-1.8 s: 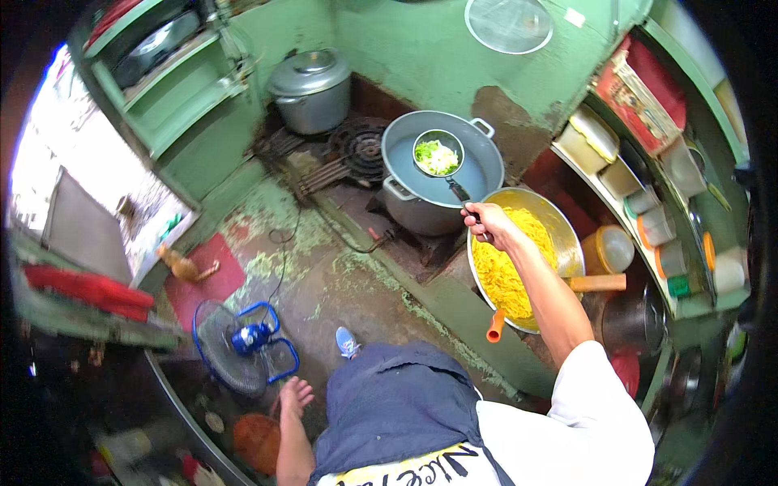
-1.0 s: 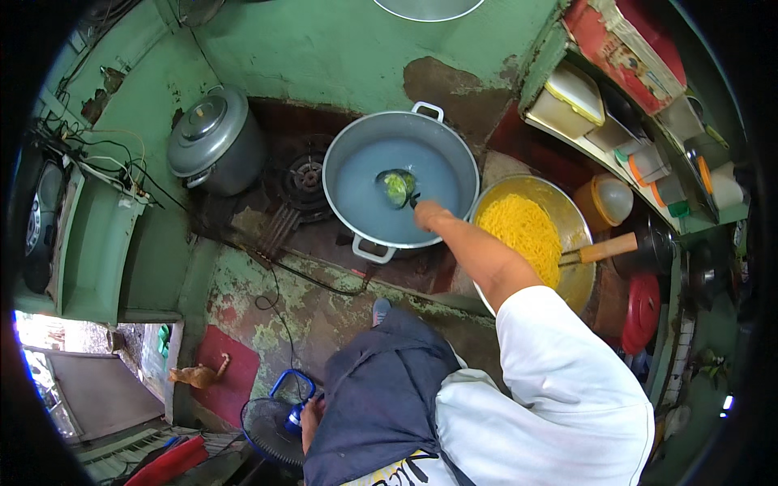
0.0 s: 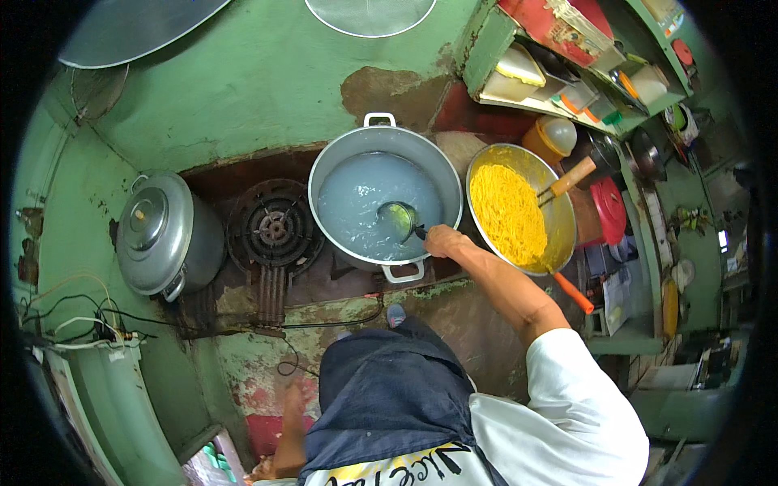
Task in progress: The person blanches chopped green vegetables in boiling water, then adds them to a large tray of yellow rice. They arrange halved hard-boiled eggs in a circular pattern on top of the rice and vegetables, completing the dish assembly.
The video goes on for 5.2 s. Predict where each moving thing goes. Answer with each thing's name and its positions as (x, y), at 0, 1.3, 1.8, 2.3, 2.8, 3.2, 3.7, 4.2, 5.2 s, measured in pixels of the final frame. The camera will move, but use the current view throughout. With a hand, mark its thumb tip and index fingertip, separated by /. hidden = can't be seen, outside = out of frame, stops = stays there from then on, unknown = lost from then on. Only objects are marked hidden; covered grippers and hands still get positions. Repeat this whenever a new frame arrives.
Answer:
small black-handled strainer with chopped green vegetables: (399, 221) (388, 222) (391, 221) (389, 217) (382, 212) (377, 203) (382, 205) (395, 215) (402, 218)
left hand: (299, 376)/(304, 376) (509, 468)/outside (513, 335)/(562, 224) (507, 375)/(550, 258) (322, 410)/(277, 311) (304, 417)/(314, 423) (287, 365)/(295, 369) (298, 379)/(303, 375) (283, 346)/(290, 347)
right hand: (432, 244)/(438, 247) (428, 267)/(432, 274) (423, 266)/(427, 276) (425, 263)/(429, 276) (414, 245)/(418, 255) (412, 247)/(410, 255) (420, 254)/(420, 262) (434, 246)/(440, 261) (422, 242)/(424, 242)

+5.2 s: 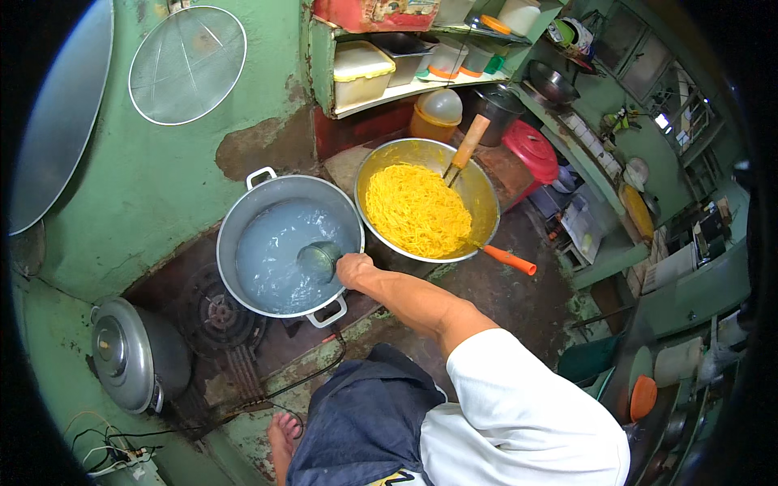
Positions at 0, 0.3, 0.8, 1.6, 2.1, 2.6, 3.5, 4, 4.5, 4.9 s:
small black-handled strainer with chopped green vegetables: (319, 260) (318, 255) (309, 265) (306, 262) (304, 263) (304, 262) (306, 259) (306, 258) (307, 260) (305, 245)
left hand: (274, 414)/(282, 413) (281, 420)/(288, 419) (280, 412)/(286, 411) (295, 418)/(300, 415) (292, 418)/(296, 419) (294, 418)/(307, 418) stops
right hand: (345, 274)/(349, 272) (363, 254)/(370, 253) (351, 274)/(355, 272) (349, 284)/(356, 292) (345, 285)/(356, 296) (352, 285)/(359, 292) (352, 284)/(358, 295) (351, 285)/(358, 293) (346, 287)/(348, 294) (347, 289)/(345, 296)

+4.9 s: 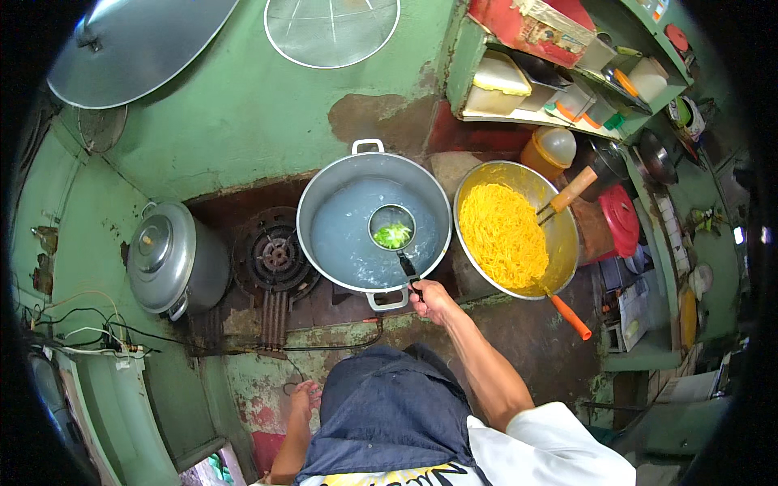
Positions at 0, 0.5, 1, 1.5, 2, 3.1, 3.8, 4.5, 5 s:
small black-handled strainer with chopped green vegetables: (393, 227) (387, 245) (384, 261) (359, 251) (370, 234) (380, 212) (373, 209) (378, 221) (377, 222)
left hand: (309, 383)/(313, 381) (314, 388)/(317, 386) (311, 401)/(315, 399) (316, 406)/(318, 403) (265, 385)/(270, 381) (355, 419)/(359, 416) (356, 434)/(361, 429) (349, 404)/(360, 406) (362, 421)/(368, 420)
right hand: (415, 284)/(412, 290) (418, 285)/(420, 292) (417, 280)/(423, 278) (401, 276)/(398, 284) (394, 265)/(393, 270) (410, 251)/(410, 256) (408, 248)/(408, 252) (417, 260)/(417, 263) (419, 261)/(421, 264)

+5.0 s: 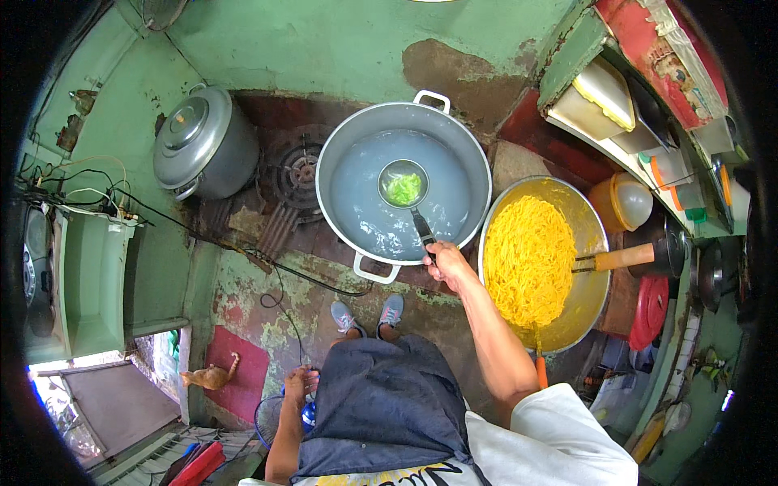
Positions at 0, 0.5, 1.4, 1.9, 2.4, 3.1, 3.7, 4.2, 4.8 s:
small black-handled strainer with chopped green vegetables: (404, 185) (410, 201) (406, 217) (405, 214) (416, 211) stops
left hand: (303, 367)/(310, 368) (295, 352)/(301, 352) (298, 407)/(303, 402) (298, 389)/(304, 393) (334, 387)/(340, 387) (327, 385)/(329, 385) (277, 334)/(283, 334) (291, 328)/(296, 328) (278, 338)/(281, 337)
right hand: (428, 246)/(428, 249) (433, 262)/(431, 267) (413, 251)/(410, 259) (411, 256)/(410, 264) (414, 249)/(415, 256) (415, 262)/(414, 268) (416, 260)/(415, 266) (415, 262)/(413, 266) (411, 264)/(407, 272)

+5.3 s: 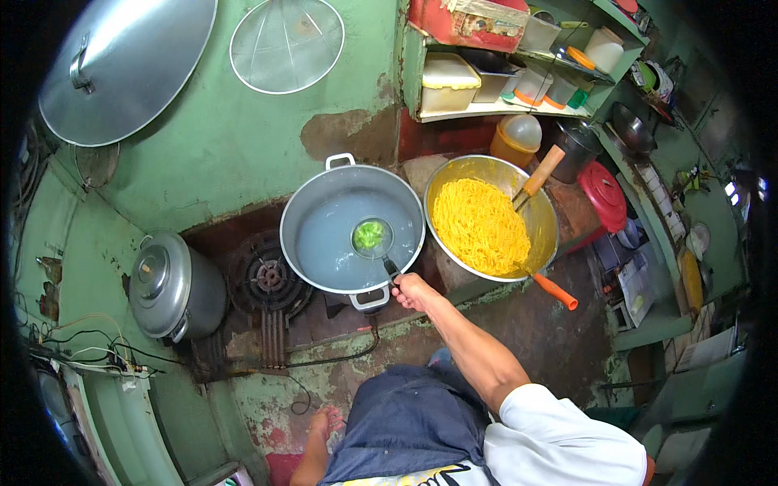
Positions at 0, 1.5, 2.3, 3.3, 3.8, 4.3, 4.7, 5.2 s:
left hand: (328, 406)/(332, 407) (332, 412)/(337, 411) (335, 420)/(340, 418) (332, 418)/(337, 417) (335, 411)/(340, 411) (338, 417)/(343, 415) (338, 415)/(342, 413) (331, 455)/(336, 452)
right hand: (394, 279)/(394, 286) (393, 272)/(393, 276) (393, 283)/(393, 287) (397, 281)/(396, 286) (395, 280)/(393, 282) (396, 279)/(396, 284) (396, 279)/(397, 282) (386, 255)/(389, 254)

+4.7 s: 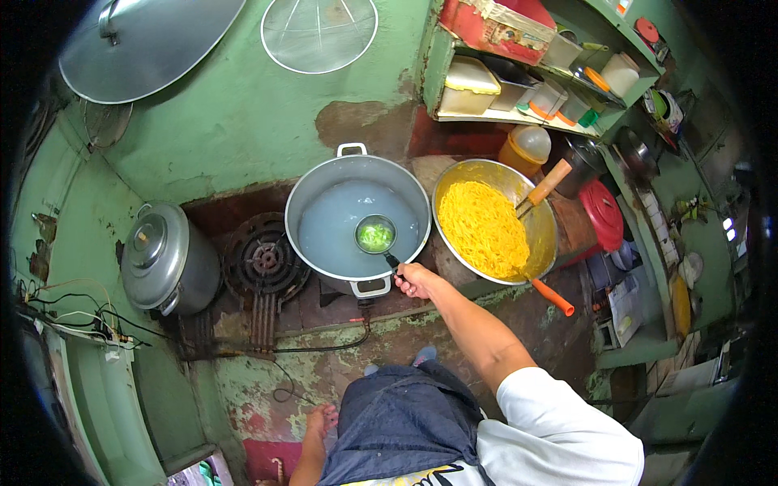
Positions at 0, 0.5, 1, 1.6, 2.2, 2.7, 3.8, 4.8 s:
small black-handled strainer with chopped green vegetables: (376, 234) (375, 216) (335, 247) (366, 228) (367, 230) (375, 234) (371, 234) (359, 233)
left hand: (323, 404)/(327, 403) (313, 445)/(318, 443) (334, 435)/(343, 435) (328, 431)/(335, 430) (297, 407)/(302, 406) (337, 420)/(337, 417) (334, 412)/(338, 413) (357, 378)/(359, 380)
right hand: (398, 271)/(398, 275) (389, 247)/(391, 247) (362, 257)/(357, 259) (388, 257)/(388, 254) (392, 263)/(390, 269) (401, 276)/(399, 282) (397, 302)/(398, 306) (371, 282)/(373, 297)

